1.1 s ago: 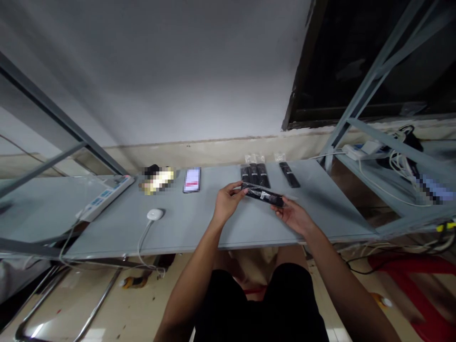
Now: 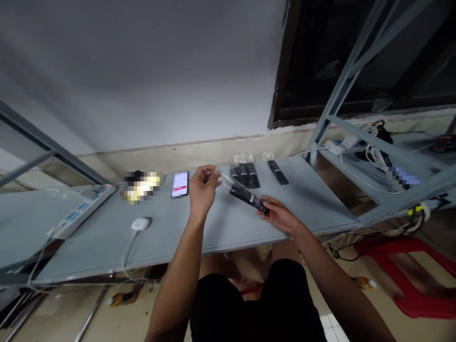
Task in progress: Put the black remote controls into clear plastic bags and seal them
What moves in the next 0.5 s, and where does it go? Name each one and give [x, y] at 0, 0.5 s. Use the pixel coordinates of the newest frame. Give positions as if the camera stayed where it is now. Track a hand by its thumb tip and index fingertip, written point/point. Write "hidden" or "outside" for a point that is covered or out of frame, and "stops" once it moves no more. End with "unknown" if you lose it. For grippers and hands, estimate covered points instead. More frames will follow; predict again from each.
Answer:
black remote control: [249, 198] [253, 208]
clear plastic bag: [232, 184] [211, 199]
left hand: [219, 171]/[215, 169] [251, 216]/[257, 201]

